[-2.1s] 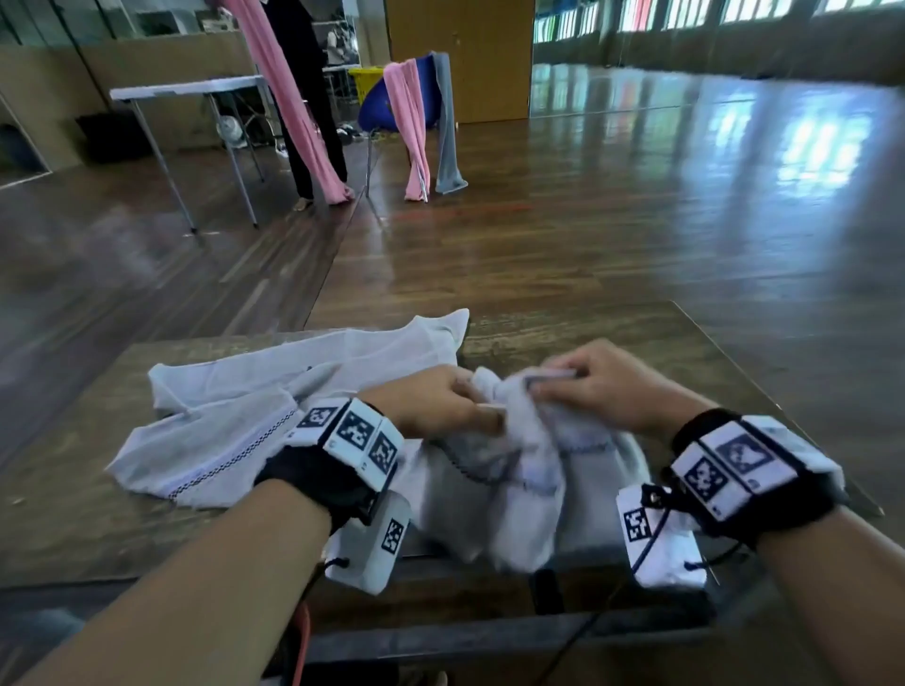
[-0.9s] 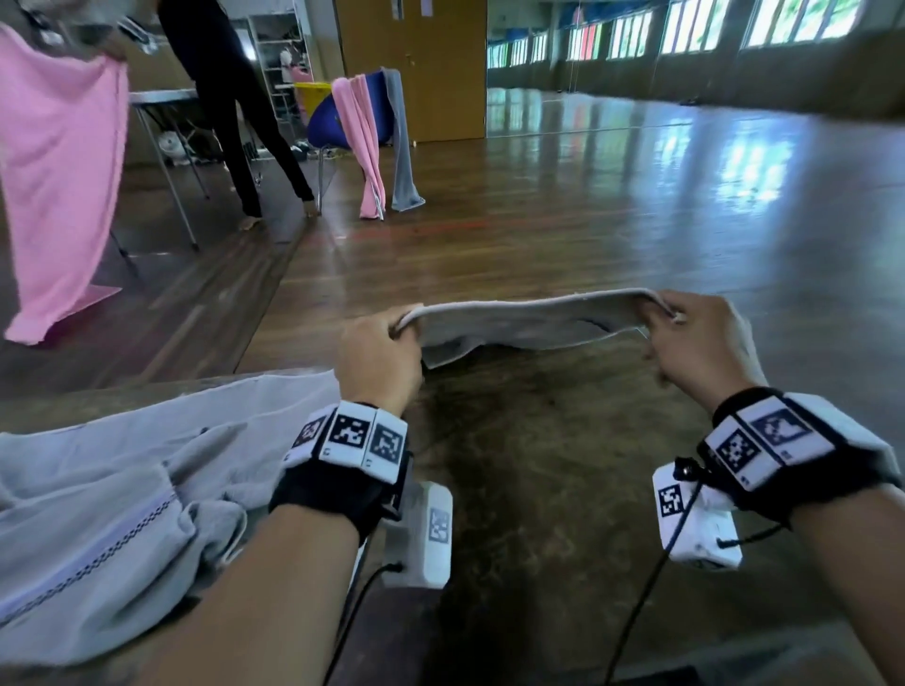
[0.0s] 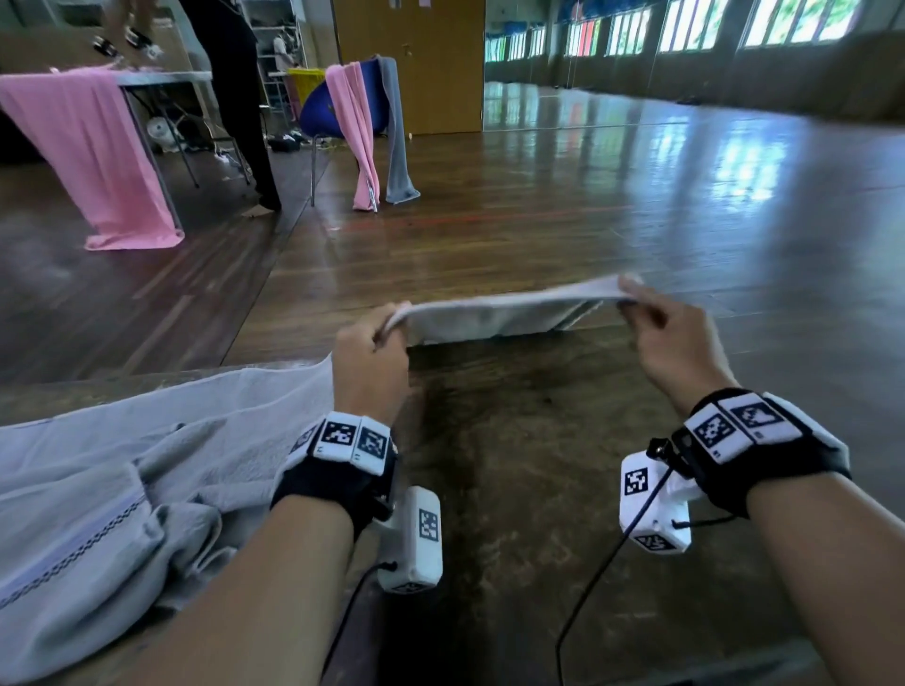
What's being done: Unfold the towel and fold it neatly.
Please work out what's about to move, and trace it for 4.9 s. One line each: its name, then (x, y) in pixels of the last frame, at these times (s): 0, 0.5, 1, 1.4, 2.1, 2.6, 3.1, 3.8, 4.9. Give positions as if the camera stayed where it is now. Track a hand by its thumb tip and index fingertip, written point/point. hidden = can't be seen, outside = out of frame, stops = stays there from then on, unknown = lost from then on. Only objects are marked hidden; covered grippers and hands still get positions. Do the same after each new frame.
light grey towel with checkered stripe: (509, 314) (536, 291) (536, 378) (568, 476) (566, 529) (559, 549) (552, 552) (528, 549) (549, 563)
left hand: (407, 315)/(426, 313) (428, 277)/(445, 281) (433, 413)/(426, 429) (434, 530)/(392, 558) (419, 599)/(415, 615) (426, 530)/(407, 556) (419, 470)/(375, 490) (402, 449)/(369, 472) (423, 459)/(428, 462)
right hand: (621, 303)/(615, 276) (684, 262)/(687, 228) (681, 415)/(664, 392) (764, 504)/(800, 549) (718, 588)/(779, 641) (720, 503)/(741, 546) (686, 462)/(727, 502) (643, 429)/(658, 461) (656, 469)/(654, 478)

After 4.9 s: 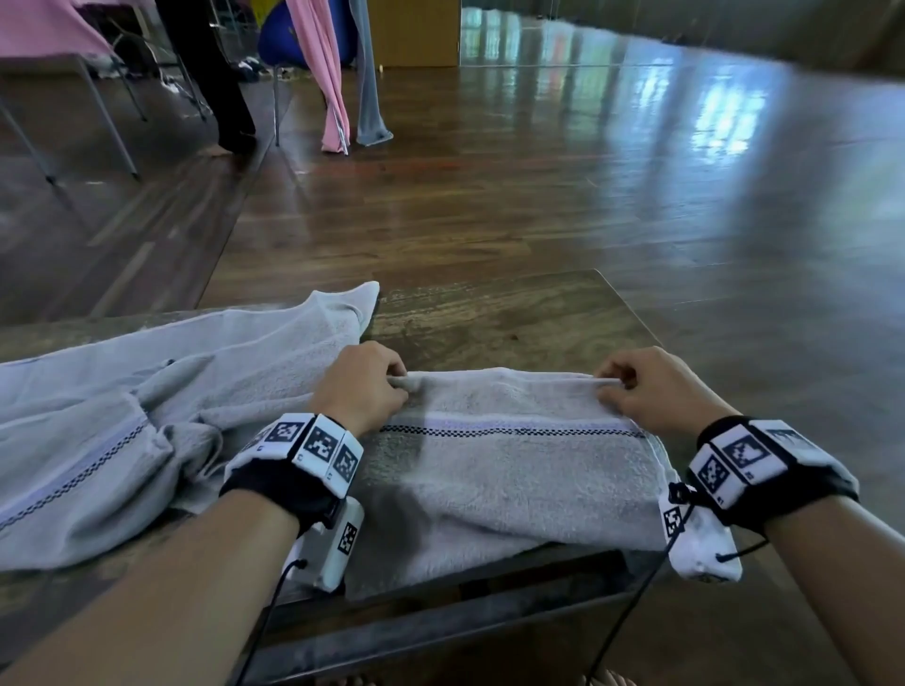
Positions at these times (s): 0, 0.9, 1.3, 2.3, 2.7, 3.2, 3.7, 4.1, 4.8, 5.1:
light grey towel with checkered stripe: (509, 467) (507, 453) (512, 448) (508, 433) (519, 476) (507, 444) (511, 308) (514, 393) stops
left hand: (401, 385)/(405, 388) (404, 351)/(393, 359) (382, 352)/(375, 331) (352, 486)/(348, 474) (374, 456)/(367, 446) (391, 392)/(386, 392) (368, 293)/(370, 275) (383, 418)/(364, 422) (366, 404)/(340, 421) (434, 428)/(437, 414)
right hand: (601, 391)/(599, 397) (628, 357)/(624, 357) (643, 348)/(634, 345) (661, 455)/(667, 460) (657, 438)/(656, 444) (604, 387)/(608, 394) (660, 279)/(659, 271) (644, 433)/(654, 424) (658, 411)/(679, 441) (585, 435)/(573, 419)

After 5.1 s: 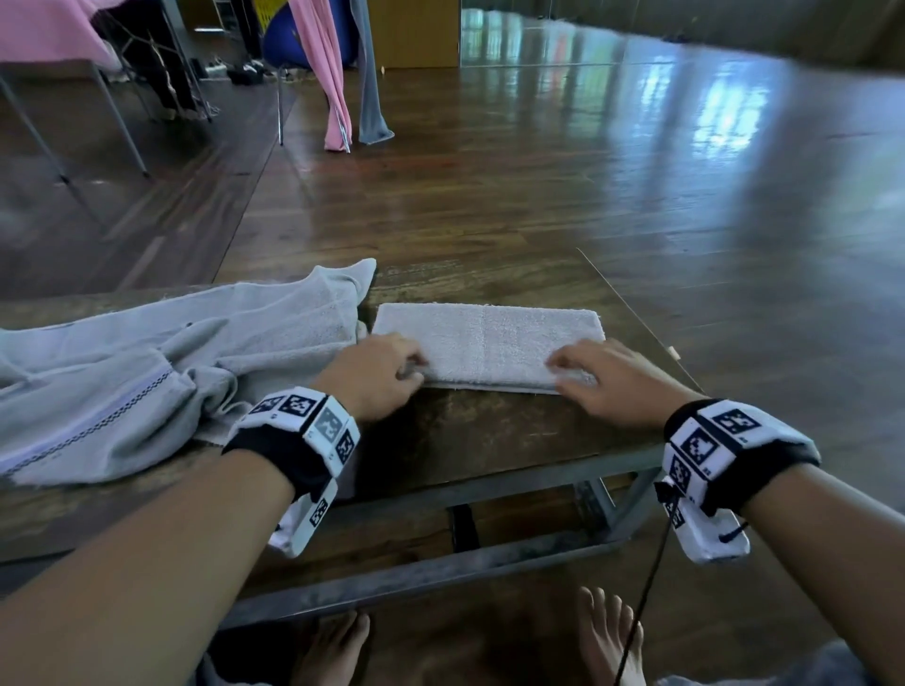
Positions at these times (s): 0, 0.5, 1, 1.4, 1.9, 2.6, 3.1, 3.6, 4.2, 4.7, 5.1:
light grey towel with checkered stripe: (488, 344) (504, 415) (502, 416) (504, 419) (506, 397) (495, 379) (492, 354) (486, 330) (479, 373) (483, 389) (494, 384)
left hand: (422, 374)/(425, 364) (498, 417)/(485, 379) (489, 442)/(467, 369) (473, 452)/(450, 367) (489, 408)/(445, 378) (443, 409)/(455, 381) (428, 443)/(481, 384) (444, 313)/(437, 326) (421, 330)/(411, 359) (437, 352)/(430, 355) (443, 346)/(443, 315)
right hand: (553, 378)/(546, 369) (504, 405)/(500, 392) (509, 426)/(526, 366) (526, 431)/(565, 364) (498, 424)/(518, 394) (518, 385)/(523, 362) (554, 390)/(528, 359) (539, 459)/(522, 373) (508, 377)/(508, 377) (527, 355)/(528, 363) (542, 346)/(548, 345)

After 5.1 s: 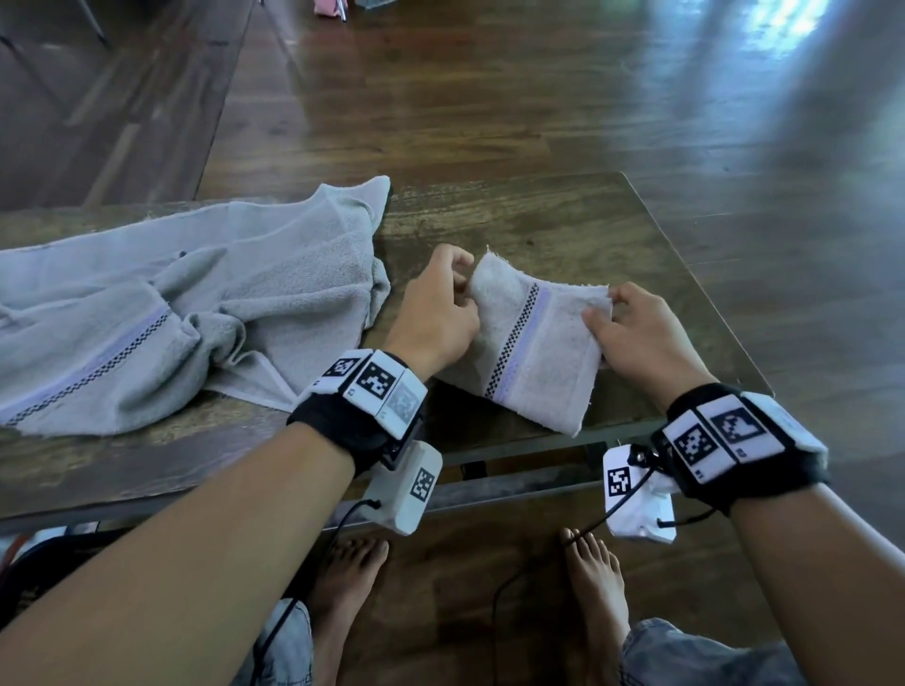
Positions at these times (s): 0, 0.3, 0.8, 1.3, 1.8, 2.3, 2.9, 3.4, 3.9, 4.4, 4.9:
light grey towel with checkered stripe: (526, 344) (531, 347) (481, 348) (484, 327) (484, 324) (484, 320) (495, 337) (503, 353) (494, 356) stops
left hand: (472, 299)/(473, 263) (488, 309)/(473, 261) (455, 286)/(447, 271) (525, 395)/(513, 348) (525, 376)/(513, 364) (547, 391)/(542, 379) (513, 358)/(501, 313) (509, 379)/(507, 299) (489, 344)/(483, 293) (480, 344)/(456, 289) (474, 321)/(446, 330)
right hand: (584, 304)/(588, 301) (592, 310)/(604, 306) (550, 329)/(572, 374) (531, 356)/(556, 355) (528, 366)/(541, 361) (552, 339)/(546, 364) (544, 352)/(558, 352) (489, 347)/(505, 296) (489, 348)/(519, 302) (517, 333)/(556, 295) (512, 323)/(557, 282)

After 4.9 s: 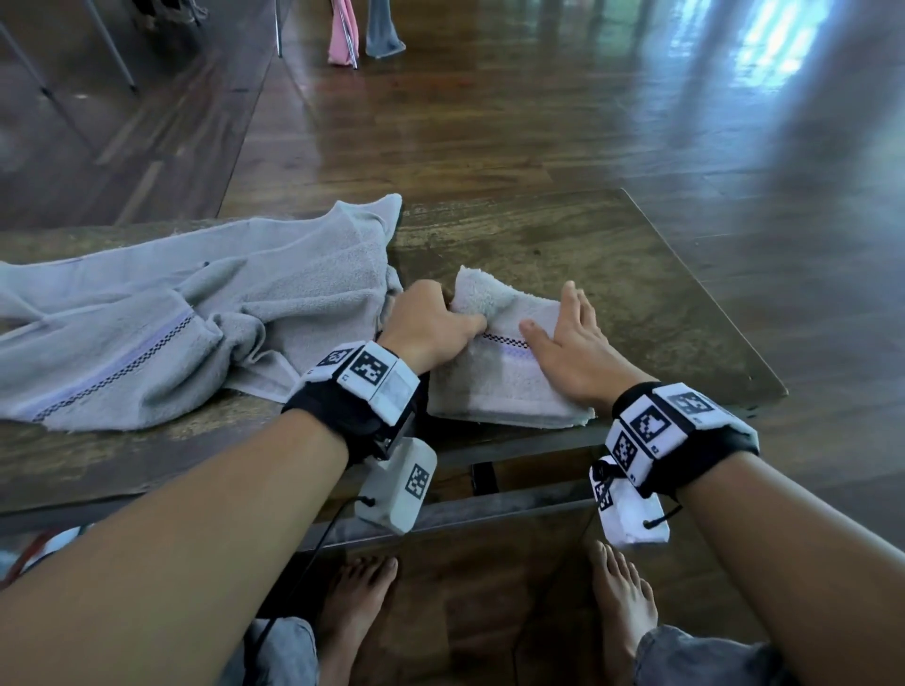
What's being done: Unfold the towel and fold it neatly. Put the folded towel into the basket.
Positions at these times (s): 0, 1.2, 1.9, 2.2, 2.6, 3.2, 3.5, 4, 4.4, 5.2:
light grey towel with checkered stripe: (506, 354) hidden outside outside outside outside hidden hidden hidden hidden
light grey towel with checkered stripe: (149, 361) (149, 361) (149, 361) (149, 361) (149, 361) (149, 361) (62, 382) (208, 284) (457, 39) (637, 406)
left hand: (486, 318)/(459, 327) outside outside outside outside (4, 518)/(16, 507) (125, 416)/(107, 401) (133, 71)/(129, 93) (401, 42)/(422, 62) (526, 342)/(533, 337)
right hand: (523, 320)/(566, 284) outside outside outside outside outside (130, 364)/(186, 372) (218, 203)/(204, 116) outside (545, 407)/(556, 342)

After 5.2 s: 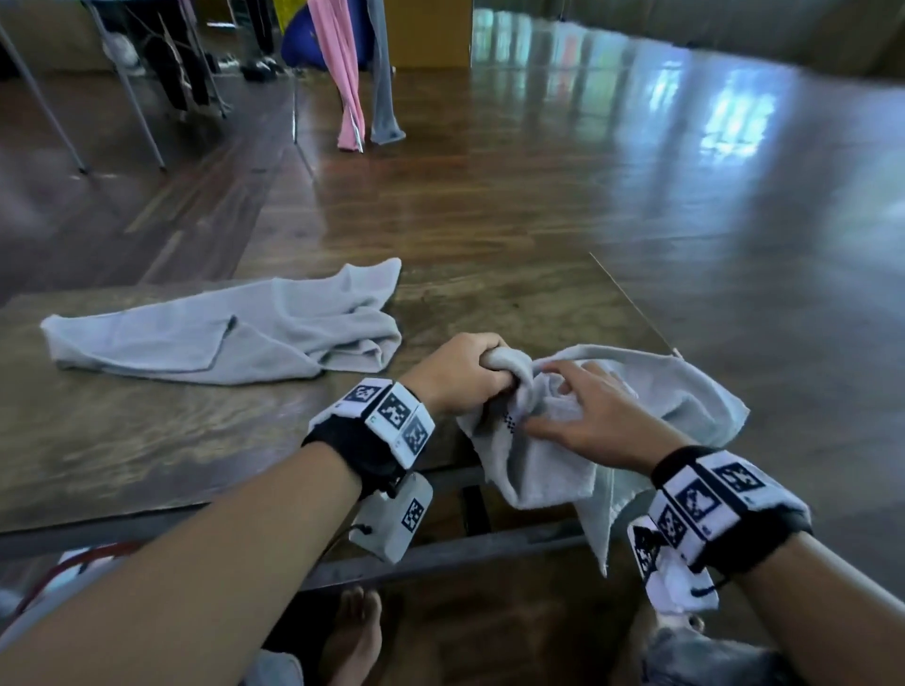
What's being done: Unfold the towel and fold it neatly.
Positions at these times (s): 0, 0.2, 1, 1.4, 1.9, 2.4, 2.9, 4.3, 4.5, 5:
light grey towel with checkered stripe: (594, 424) (595, 421) (560, 395) (580, 424) (575, 401) (574, 423) (521, 426) (486, 228) (484, 266) (484, 299)
left hand: (503, 375)/(509, 371) (520, 387)/(542, 378) (472, 287)/(464, 285) (549, 343)/(554, 337) (469, 308)/(476, 317) (530, 388)/(520, 395) (464, 337)/(449, 353) (374, 219)/(379, 217) (381, 245)/(389, 246) (461, 329)/(451, 338)
right hand: (518, 426)/(529, 376) (497, 413)/(508, 365) (583, 346)/(607, 353) (567, 338)/(582, 350) (685, 326)/(687, 331) (582, 409)/(591, 421) (586, 383)/(593, 392) (572, 191)/(573, 187) (586, 217)/(585, 216) (521, 301)/(527, 307)

